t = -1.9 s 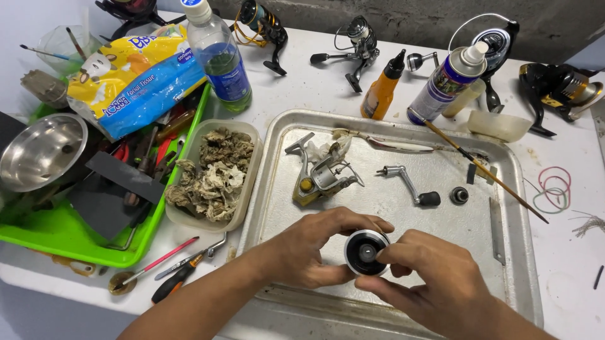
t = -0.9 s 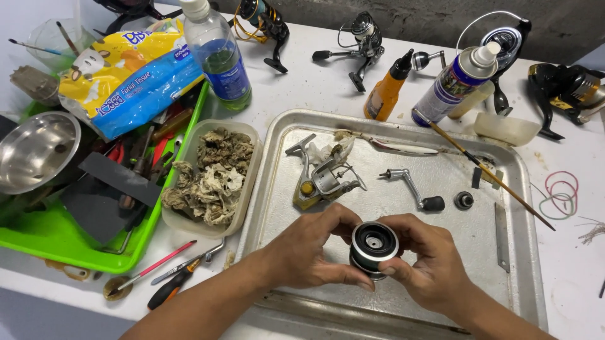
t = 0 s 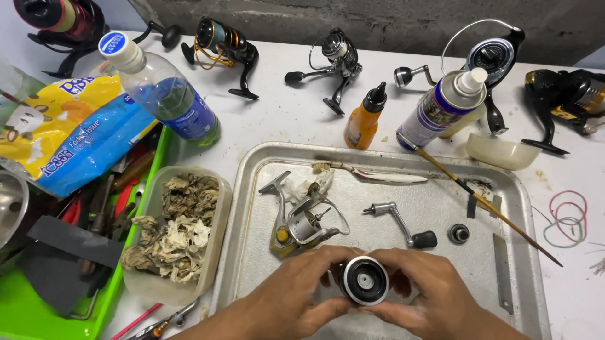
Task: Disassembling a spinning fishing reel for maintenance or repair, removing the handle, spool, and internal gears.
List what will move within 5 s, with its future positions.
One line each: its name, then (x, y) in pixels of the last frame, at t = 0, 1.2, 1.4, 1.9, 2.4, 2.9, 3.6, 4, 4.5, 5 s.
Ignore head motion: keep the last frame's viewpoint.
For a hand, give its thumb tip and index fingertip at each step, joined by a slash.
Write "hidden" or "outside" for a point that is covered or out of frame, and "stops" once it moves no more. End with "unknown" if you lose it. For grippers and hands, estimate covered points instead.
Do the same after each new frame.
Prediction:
black and silver reel spool with green line: (364, 280) (365, 288) (365, 290) (364, 296) (359, 298) (359, 283) (358, 274) (360, 277) (353, 273) (361, 280)
left hand: (357, 308)/(360, 257) (358, 330)/(355, 268) (358, 334)/(356, 270) (352, 322)/(358, 271) (346, 309)/(356, 276) (355, 307)/(352, 263) (349, 295)/(352, 261) (353, 297)/(357, 263) (354, 323)/(344, 253) (360, 312)/(356, 251)
right hand: (361, 308)/(368, 262) (369, 314)/(370, 269) (369, 315)/(370, 271) (362, 332)/(373, 276) (359, 332)/(370, 270) (372, 305)/(371, 282) (367, 295)/(371, 277) (367, 292)/(377, 284) (379, 278)/(367, 263) (378, 268)/(356, 272)

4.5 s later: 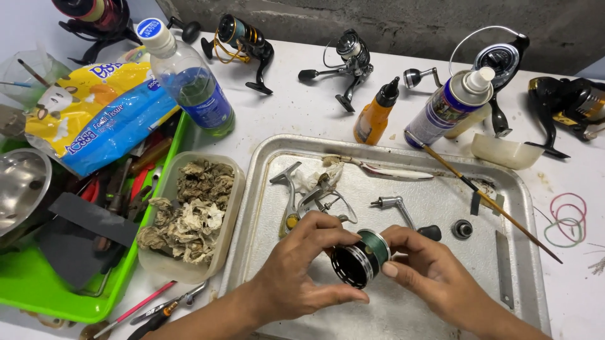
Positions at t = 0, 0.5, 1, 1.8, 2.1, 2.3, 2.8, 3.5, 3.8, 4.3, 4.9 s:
black and silver reel spool with green line: (360, 259) (368, 265) (365, 266) (359, 280) (360, 287) (358, 268) (358, 261) (361, 256) (361, 253) (359, 263) (358, 271)
dark gray sandpaper strip: (94, 219) (94, 219) (94, 219) (94, 219) (94, 219) (94, 219) (94, 219) (94, 219) (94, 219) (94, 219) (116, 229)
left hand: (361, 303)/(354, 236) (367, 294)/(365, 234) (368, 305)/(366, 239) (367, 311)/(365, 258) (359, 312)/(365, 268) (356, 293)/(363, 255) (357, 292)/(360, 246) (356, 289)/(365, 241) (358, 288)/(366, 235) (363, 285)/(344, 253) (103, 192)/(85, 189)
right hand: (385, 266)/(372, 253) (384, 256)/(361, 261) (379, 263)/(360, 278) (370, 267)/(355, 269) (386, 239)/(389, 250) (391, 240)/(382, 231) (383, 250)/(375, 240) (386, 264)/(361, 235) (384, 261)/(365, 231) (392, 240)/(393, 239) (394, 241)/(389, 229)

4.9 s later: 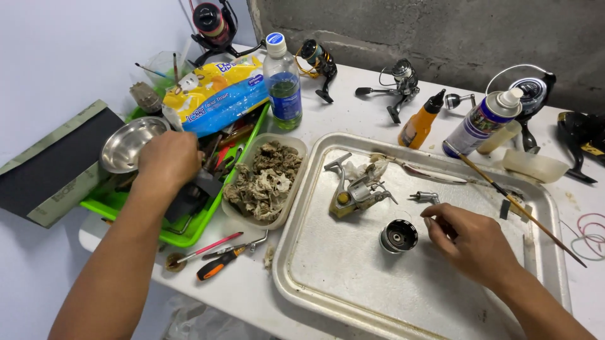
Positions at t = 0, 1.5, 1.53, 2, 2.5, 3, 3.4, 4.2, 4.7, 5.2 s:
red-handled needle-nose pliers: hidden (408, 165) (418, 169) (432, 179) (446, 196) (485, 209) (466, 221) (446, 231) stops
left hand: (205, 153)/(191, 150) (365, 189)/(368, 164) (381, 193)/(386, 167) (429, 203)/(438, 190) (449, 212)/(459, 206) (395, 255)/(405, 209) (399, 258)/(405, 223) (422, 267)/(402, 231) stops
right hand: (430, 226)/(425, 217) (421, 205)/(410, 194) (421, 201)/(409, 198) (452, 199)/(443, 197) (457, 218)/(476, 190) (518, 210)/(511, 178) (500, 229)/(491, 187) (482, 241)/(482, 210) stops

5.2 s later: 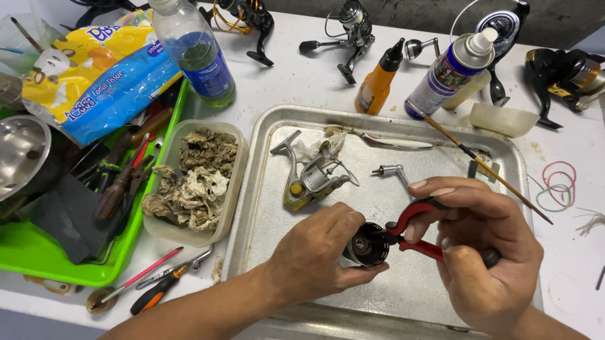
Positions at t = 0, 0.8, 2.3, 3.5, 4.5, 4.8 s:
red-handled needle-nose pliers: (408, 232) (406, 233) (414, 249) (414, 259) (405, 203) (427, 198)
left hand: (387, 268)/(361, 231) (386, 268)/(361, 229) (391, 278)/(369, 229) (391, 281)/(377, 233) (380, 265)/(373, 220) (382, 271)/(376, 221)
right hand: (452, 237)/(448, 201) (453, 236)/(444, 207) (451, 254)/(457, 243) (460, 280)/(464, 283) (436, 202)/(417, 166) (469, 198)/(451, 165)

